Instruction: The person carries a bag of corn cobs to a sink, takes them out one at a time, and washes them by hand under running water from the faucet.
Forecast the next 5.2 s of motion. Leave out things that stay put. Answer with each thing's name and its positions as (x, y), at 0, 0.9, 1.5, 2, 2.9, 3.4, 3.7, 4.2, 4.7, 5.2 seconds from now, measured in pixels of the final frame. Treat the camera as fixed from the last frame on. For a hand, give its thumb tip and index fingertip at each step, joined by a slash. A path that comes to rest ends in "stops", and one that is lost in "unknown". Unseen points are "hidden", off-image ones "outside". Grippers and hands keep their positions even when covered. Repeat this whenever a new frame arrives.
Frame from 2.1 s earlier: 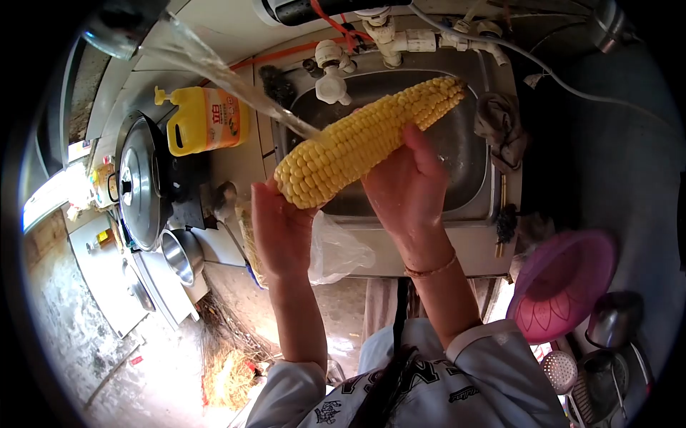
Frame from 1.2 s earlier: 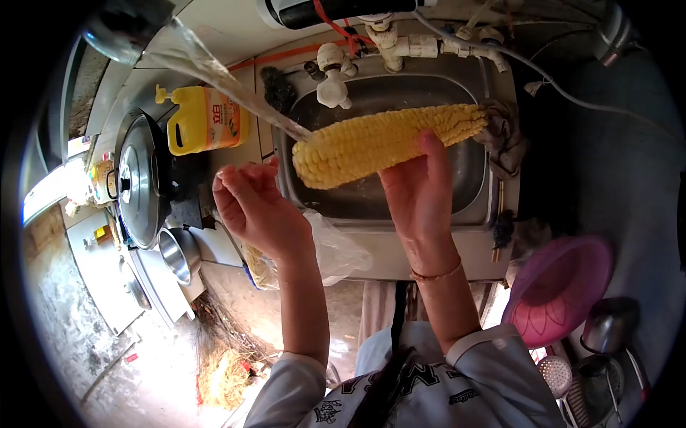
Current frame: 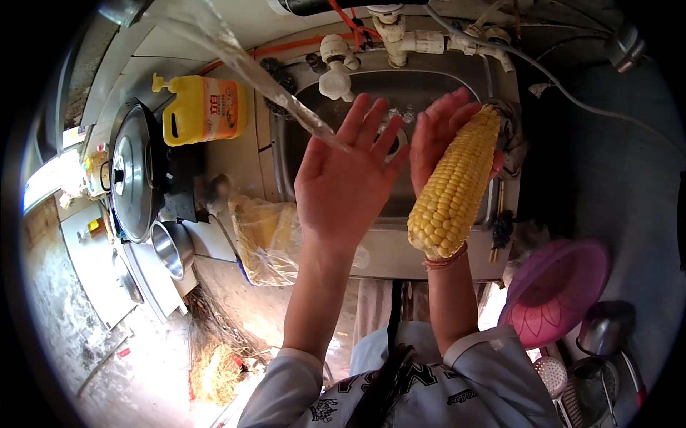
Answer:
plump yellow corn cob with dark tip: (456, 182) (457, 182) (413, 158) (444, 157) (382, 140) (367, 136) (360, 133) (373, 123) (366, 110) (359, 143)
left hand: (318, 129)/(367, 96) (332, 117)/(380, 97) (295, 160)/(352, 141) (304, 89)/(354, 51) (365, 203)/(327, 145) (362, 207)/(315, 167) (352, 194)/(306, 153) (353, 185)/(308, 151) (336, 172)/(295, 137) (320, 209)/(277, 179)
right hand: (507, 149)/(486, 106) (509, 154)/(491, 113) (468, 119)/(415, 94) (491, 129)/(455, 96) (425, 106)/(374, 89) (425, 112)/(393, 87) (339, 180)/(374, 101) (349, 156)/(346, 142) (352, 134)/(391, 84) (367, 139)/(376, 83)

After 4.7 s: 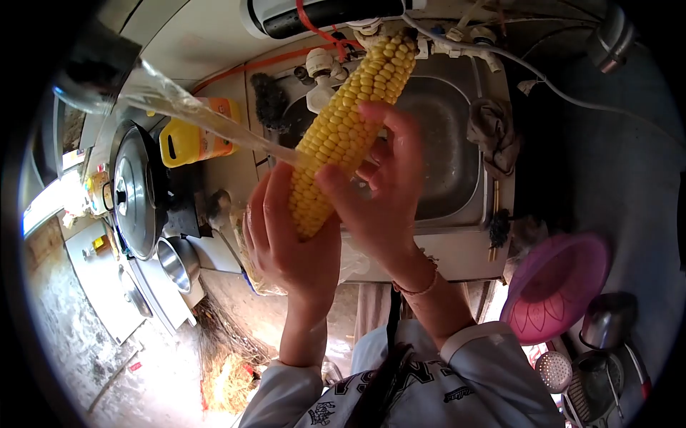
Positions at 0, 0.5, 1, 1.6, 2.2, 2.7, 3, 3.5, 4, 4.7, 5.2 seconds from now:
plump yellow corn cob with dark tip: (345, 134) (341, 166) (326, 169) (306, 159) (329, 166) (331, 169) (337, 187) (321, 200) (323, 194) (322, 194) (326, 154)
left hand: (324, 192)/(281, 165) (312, 227)/(268, 205) (330, 230)/(284, 190) (330, 232)/(284, 184) (341, 240)/(298, 194) (323, 235)/(281, 184) (317, 239)/(308, 202) (319, 258)/(267, 199) (352, 250)/(319, 207) (340, 240)/(324, 188) (360, 218)/(312, 164)
right hand: (332, 160)/(366, 107) (344, 166)/(354, 105) (324, 174)/(318, 114) (324, 162)/(345, 112) (387, 116)/(377, 138) (359, 139)/(350, 131) (350, 155)/(332, 136) (360, 160)/(327, 137) (326, 154)/(325, 155) (363, 128)/(356, 120) (321, 156)/(342, 144)

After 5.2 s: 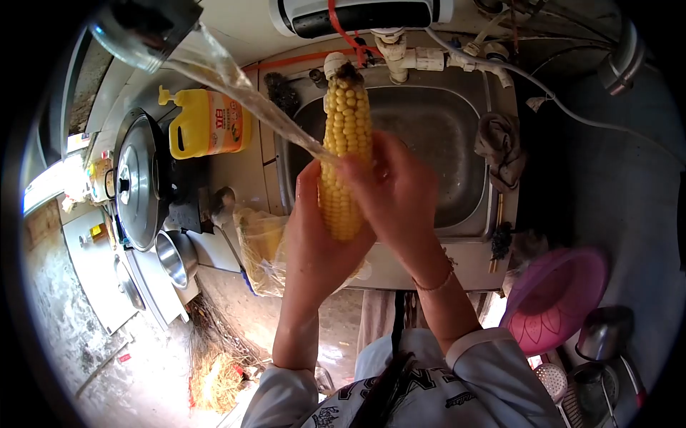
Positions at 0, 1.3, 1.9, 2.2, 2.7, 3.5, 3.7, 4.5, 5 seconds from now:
plump yellow corn cob with dark tip: (346, 155) (348, 133) (342, 138) (329, 144) (328, 150) (322, 161) (326, 162) (348, 154) (335, 169)
left hand: (375, 221)/(331, 164) (338, 163)/(338, 123) (330, 173)/(325, 133) (320, 181)/(319, 141) (327, 196)/(311, 152) (322, 201)/(304, 157) (320, 198)/(308, 155) (320, 150)/(332, 118) (322, 159)/(335, 136)
right hand: (344, 156)/(362, 147) (366, 108)/(377, 92) (379, 133)/(383, 135) (362, 150)/(370, 149) (349, 163)/(359, 159) (353, 161)/(359, 155) (356, 165)/(357, 163) (415, 150)/(387, 141) (425, 140)/(391, 152)

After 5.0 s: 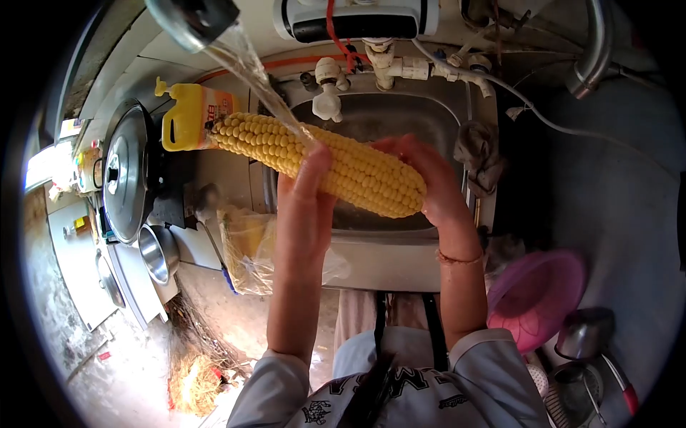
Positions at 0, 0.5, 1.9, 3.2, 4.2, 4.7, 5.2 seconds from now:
plump yellow corn cob with dark tip: (322, 163) (315, 174) (188, 375) (164, 427) outside outside (173, 421)
left hand: (310, 152)/(323, 133) (363, 190)/(343, 152) (200, 362)/(157, 352) (168, 414)/(153, 416) (169, 419)/(154, 423) (176, 419)/(160, 422) (181, 409)/(163, 409)

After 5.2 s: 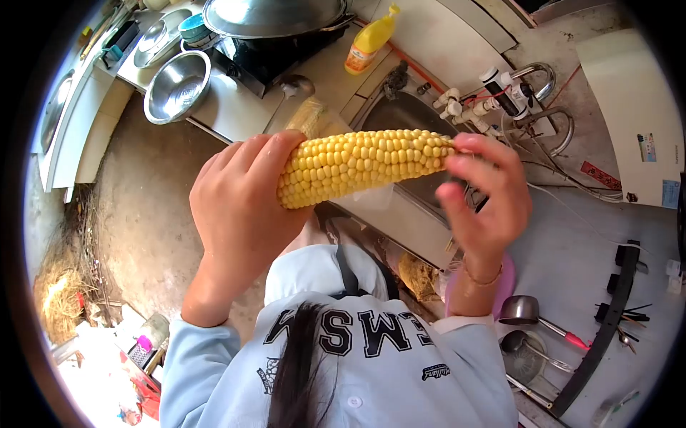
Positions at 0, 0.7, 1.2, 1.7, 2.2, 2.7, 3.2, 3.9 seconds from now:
plump yellow corn cob with dark tip: (359, 164) (340, 160) (352, 158) (346, 169) (325, 166) (335, 181) (264, 149) (251, 139)
left hand: (301, 183)/(301, 145) (291, 185)/(281, 144) (322, 208)/(309, 166) (314, 213)/(307, 172) (310, 207)/(305, 189) (323, 217)/(317, 193) (275, 170)/(269, 165) (263, 147)/(250, 145)
right hand: (440, 179)/(453, 160) (519, 107)/(507, 119) (458, 146)/(464, 133) (428, 129)/(434, 133) (432, 164)/(440, 171) (371, 153)/(374, 145) (421, 175)/(426, 185) (365, 187)/(361, 179)

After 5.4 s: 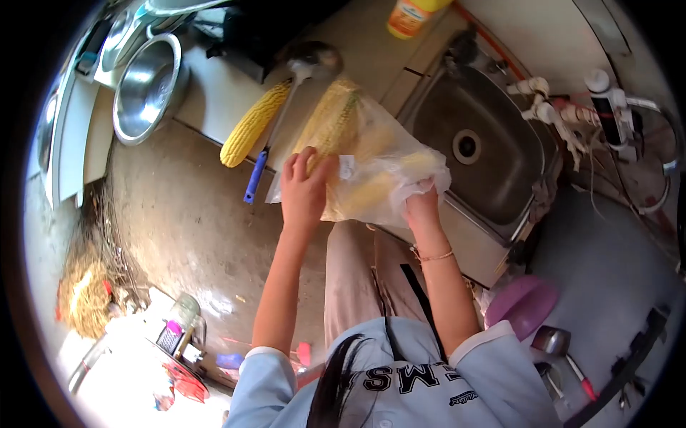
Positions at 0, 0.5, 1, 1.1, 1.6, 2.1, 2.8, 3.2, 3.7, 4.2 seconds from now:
long pale yellow corn cob: (388, 182) (405, 208) (556, 229) (563, 232) (580, 241) (572, 232) (535, 216) (548, 219) (525, 219) (526, 222)
clear plastic bag of corn cobs: (359, 158) (375, 166) (416, 159) stops
left hand: (320, 178)/(332, 160) (329, 172)/(338, 151) (482, 187)/(480, 159) (511, 197)/(504, 171) (562, 210)/(560, 194) (557, 208)/(554, 206) (534, 205)/(530, 208) (518, 205)/(515, 209) (522, 226)/(506, 208) (529, 242)/(511, 226)
right hand: (405, 175)/(413, 160) (441, 213)/(442, 205) (573, 259)/(581, 241) (573, 266)/(583, 242) (587, 282)/(601, 258) (583, 245)/(579, 232) (582, 228)/(572, 211) (574, 216)/(566, 214) (566, 215)/(562, 206) (555, 201)/(557, 204)

